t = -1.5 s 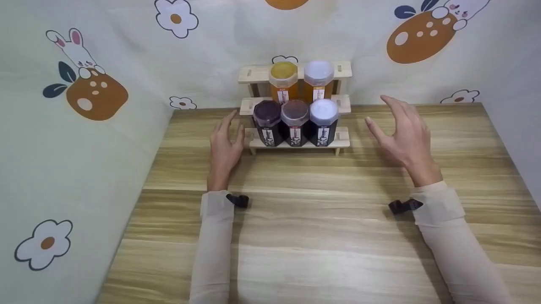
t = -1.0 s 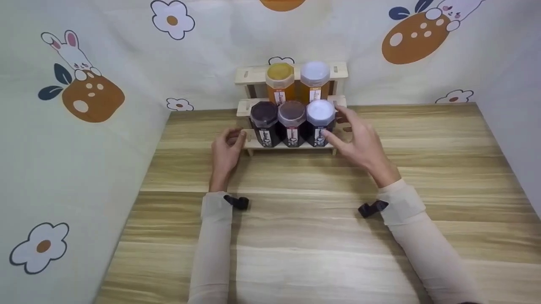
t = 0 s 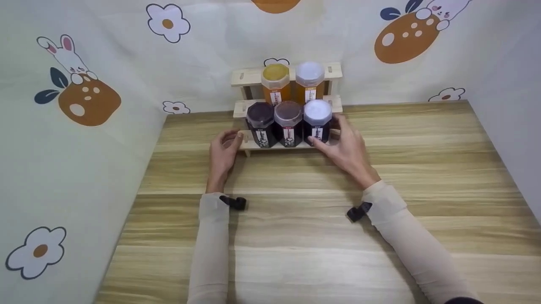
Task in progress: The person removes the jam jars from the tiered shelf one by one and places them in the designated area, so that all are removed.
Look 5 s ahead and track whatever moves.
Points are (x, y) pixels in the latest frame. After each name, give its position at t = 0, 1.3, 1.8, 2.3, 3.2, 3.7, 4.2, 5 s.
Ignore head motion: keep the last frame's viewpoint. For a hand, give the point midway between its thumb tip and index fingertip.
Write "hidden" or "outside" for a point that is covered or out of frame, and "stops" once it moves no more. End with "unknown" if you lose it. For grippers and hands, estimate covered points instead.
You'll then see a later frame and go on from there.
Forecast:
dark jam jar with white lid: (317, 123) (350, 118) (361, 120) (360, 117) (353, 103) stops
right hand: (316, 129) (350, 124) (359, 125) (357, 124) (352, 112) (360, 98) (315, 114) (290, 124)

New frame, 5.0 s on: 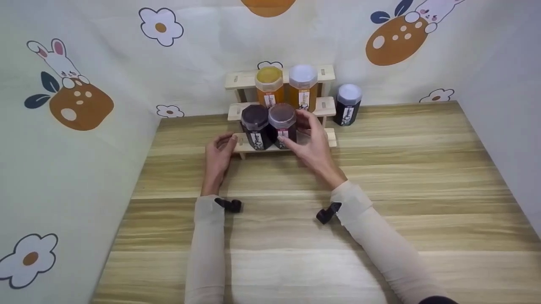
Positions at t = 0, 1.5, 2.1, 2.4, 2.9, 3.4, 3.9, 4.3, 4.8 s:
dark red jam jar with brownish lid: (283, 126) (296, 126) (328, 120) (351, 116) (366, 121) (371, 114) (373, 104) stops
right hand: (284, 127) (295, 128) (327, 121) (348, 119) (365, 123) (369, 119) (370, 109) (369, 109) (377, 100)

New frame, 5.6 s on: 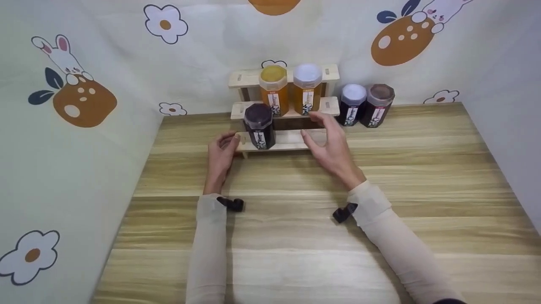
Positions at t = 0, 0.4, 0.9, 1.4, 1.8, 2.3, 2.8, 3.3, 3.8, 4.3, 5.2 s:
dark jam jar with dark purple lid: (260, 127) (260, 127) (260, 127) (260, 126) (261, 127) (271, 130) (293, 131) (335, 124) (368, 120) (388, 122) (406, 115)
right hand: (302, 125) (276, 131) (266, 135) (262, 133) (259, 133) (269, 136) (290, 137) (331, 130) (363, 126) (383, 128) (400, 123)

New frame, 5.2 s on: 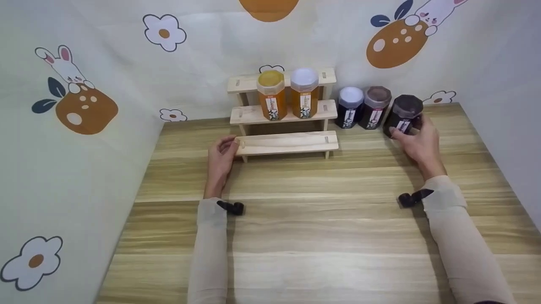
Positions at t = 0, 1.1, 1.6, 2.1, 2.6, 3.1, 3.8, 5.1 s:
orange jam jar with white lid: (304, 93) (304, 93) (304, 93) (304, 93) (304, 93) (304, 93) (311, 96) (362, 109)
right hand: (398, 124) (395, 115) (408, 108) (389, 94) (325, 102) (302, 102) (307, 103) (357, 117)

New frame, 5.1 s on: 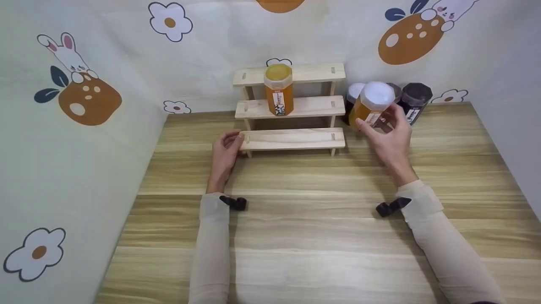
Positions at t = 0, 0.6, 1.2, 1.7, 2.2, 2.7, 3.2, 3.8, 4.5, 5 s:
orange jam jar with white lid: (371, 106) (365, 121) stops
right hand: (366, 114) (362, 127) (358, 131) (358, 130) (360, 125) (360, 110) (314, 107) (288, 100) (277, 97) (281, 100)

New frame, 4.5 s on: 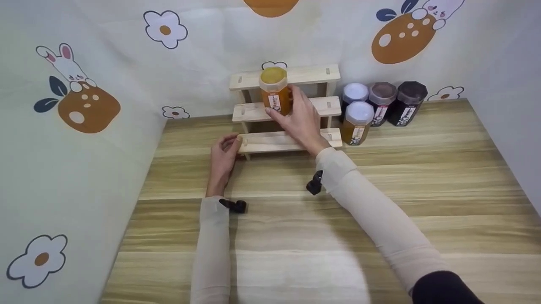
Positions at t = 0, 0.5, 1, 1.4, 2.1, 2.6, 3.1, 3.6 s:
orange jam jar with yellow lid: (275, 92) (281, 94) (298, 103) (321, 104) (385, 90) (404, 97) (395, 114) (386, 124)
right hand: (273, 100) (277, 103) (295, 113) (315, 114) (378, 99) (396, 105) (389, 121) (382, 131)

